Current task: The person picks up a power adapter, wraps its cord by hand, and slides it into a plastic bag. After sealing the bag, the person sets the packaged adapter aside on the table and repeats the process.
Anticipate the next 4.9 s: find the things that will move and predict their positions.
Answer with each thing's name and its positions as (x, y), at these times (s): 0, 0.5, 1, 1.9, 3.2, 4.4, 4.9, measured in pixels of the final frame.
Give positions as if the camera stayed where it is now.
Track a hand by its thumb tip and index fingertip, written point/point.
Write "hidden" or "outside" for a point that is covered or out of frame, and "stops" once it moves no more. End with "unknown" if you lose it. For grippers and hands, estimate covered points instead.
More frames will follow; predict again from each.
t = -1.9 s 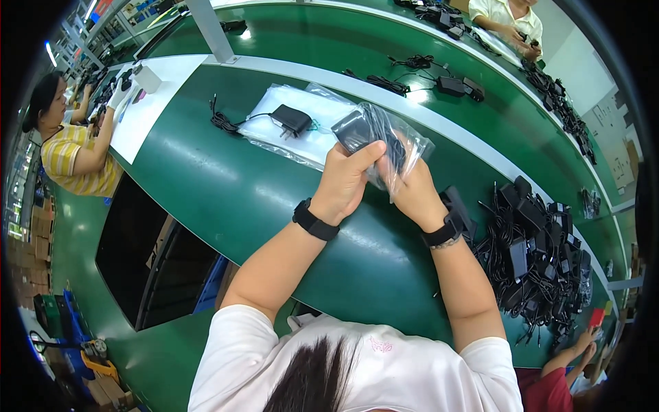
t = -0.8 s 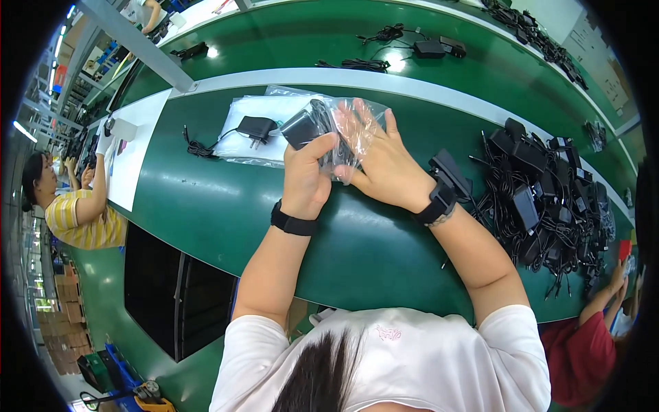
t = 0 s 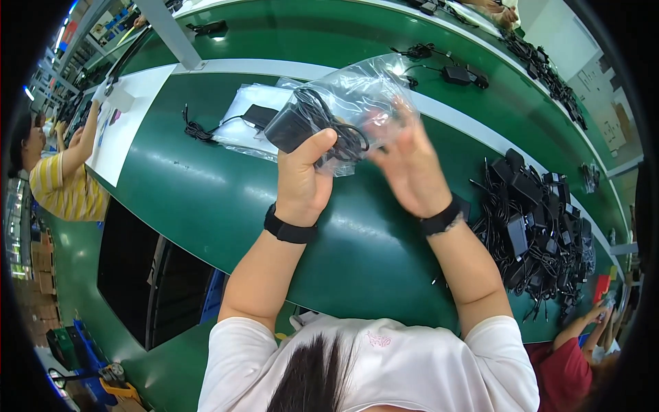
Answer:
black power adapter with cord: (307, 126) (353, 141) (361, 150) (366, 150) (428, 61) stops
clear plastic bag: (348, 108) (388, 114) (369, 127) (363, 134) (427, 60) stops
black power adapter with cord: (367, 70) (367, 70) (367, 70) (367, 70) (367, 70) (366, 125) (330, 163)
left hand: (334, 137)/(329, 117) (378, 159)/(337, 106) (350, 135)/(356, 135) (351, 139)/(352, 144) (288, 120)/(286, 114) (352, 126)/(366, 114) (339, 139)/(336, 128)
right hand: (407, 126)/(381, 104) (389, 131)/(376, 120) (379, 131)/(366, 126) (379, 129)/(359, 120) (447, 62)/(457, 60) (441, 187)/(414, 92) (407, 175)/(414, 158)

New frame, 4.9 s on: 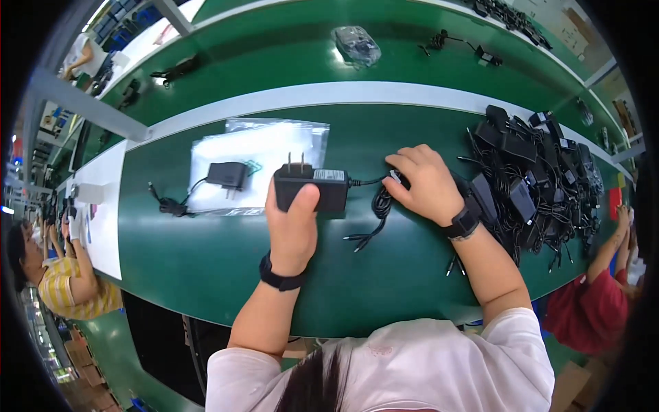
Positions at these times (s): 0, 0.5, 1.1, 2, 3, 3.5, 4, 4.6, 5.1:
black power adapter with cord: (312, 191) (321, 208) (375, 256) (353, 227) (357, 288) (366, 243) (389, 197) (390, 199) (395, 186)
clear plastic bag: hidden hidden hidden hidden hidden hidden (287, 157) (284, 169) (346, 186)
left hand: (310, 184)/(303, 167) (302, 202)/(288, 170) (383, 232)/(369, 209) (362, 208)/(345, 194) (386, 276)/(344, 251) (389, 229)/(349, 200) (307, 172)/(277, 163) (272, 156)/(259, 175) (380, 220)/(346, 231)
right hand: (395, 180)/(396, 160) (413, 168)/(416, 127) (398, 186)/(381, 158) (373, 216)/(360, 179) (373, 213)/(354, 227) (386, 255)/(380, 200) (390, 191)/(396, 157) (386, 187)/(390, 159) (418, 165)/(400, 160)

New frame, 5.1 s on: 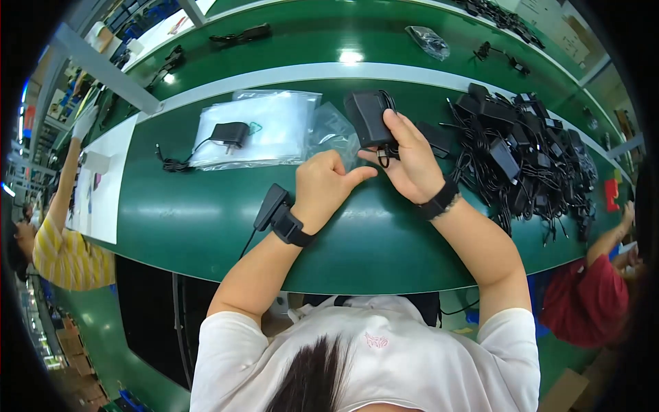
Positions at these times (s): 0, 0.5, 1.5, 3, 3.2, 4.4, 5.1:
black power adapter with cord: (372, 119) (386, 131) (381, 171) hidden hidden (337, 138) (337, 143)
clear plastic bag: (334, 134) (339, 139) (324, 149) (319, 131) (328, 129) (352, 139) (349, 151)
left hand: (365, 169)/(332, 176) (362, 170)/(350, 170) (372, 166)/(370, 152) (373, 137)/(363, 145) (385, 142)/(375, 150) (304, 116)/(327, 121) (312, 121)/(311, 106)
right hand: (394, 110)/(380, 111) (407, 119)/(388, 122) (373, 175)/(375, 145) (375, 163)/(371, 143) (375, 165)/(362, 144) (343, 158)/(351, 109) (340, 154)/(343, 114)

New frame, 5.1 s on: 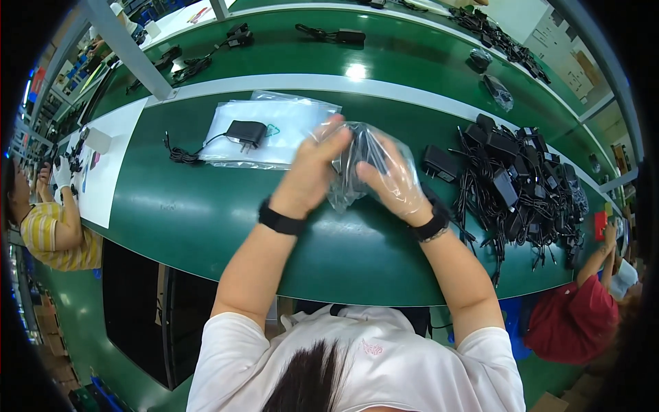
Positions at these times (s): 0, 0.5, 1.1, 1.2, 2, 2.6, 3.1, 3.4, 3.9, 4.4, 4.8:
black power adapter with cord: (358, 157) (357, 168) (358, 167) (357, 166) (355, 160) (355, 166) (344, 154) (344, 160) (358, 158) (373, 164) (368, 174)
clear plastic bag: (369, 165) (375, 174) (376, 175) (376, 175) (373, 166) (371, 171) (367, 147) (371, 147) (385, 137) (383, 147) (372, 159)
left hand: (339, 132)/(335, 117) (363, 154)/(364, 137) (366, 171)/(365, 143) (364, 172)/(363, 144) (352, 173)/(359, 127) (368, 172)/(362, 135) (350, 151)/(344, 127) (338, 144)/(342, 125) (357, 162)/(344, 118) (357, 154)/(354, 164) (353, 148)/(360, 162)
right hand: (362, 167)/(367, 130) (375, 162)/(375, 160) (371, 162)/(370, 154) (371, 163)/(369, 154) (372, 162)/(365, 147) (369, 171)/(365, 148) (383, 156)/(379, 135) (412, 131)/(400, 131) (387, 146)/(366, 144) (381, 149)/(370, 152) (373, 171)/(364, 159)

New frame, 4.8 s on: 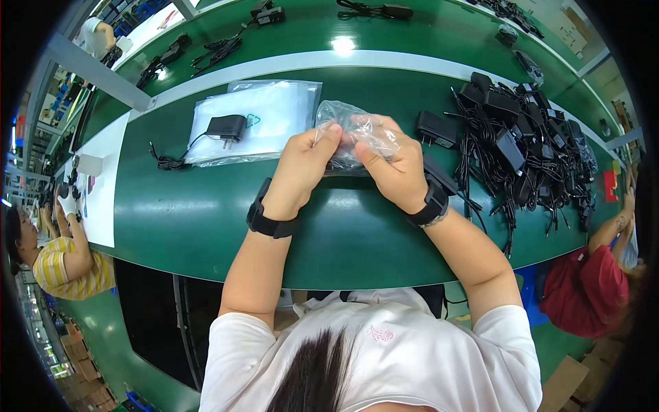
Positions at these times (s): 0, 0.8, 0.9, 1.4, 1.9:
black power adapter with cord: (350, 152) (357, 25) outside outside outside
clear plastic bag: (352, 136) (348, 21) outside outside outside
black power adapter with cord: (385, 11) (385, 11) (385, 11) outside outside
left hand: (334, 124)/(346, 138) (262, 115)/(247, 102) (280, 126)/(266, 109) (289, 122)/(290, 108) (274, 105)/(306, 107)
right hand: (358, 146)/(348, 135) (370, 26)/(357, 25) (362, 4)/(351, 2) outside (330, 21)/(323, 10)

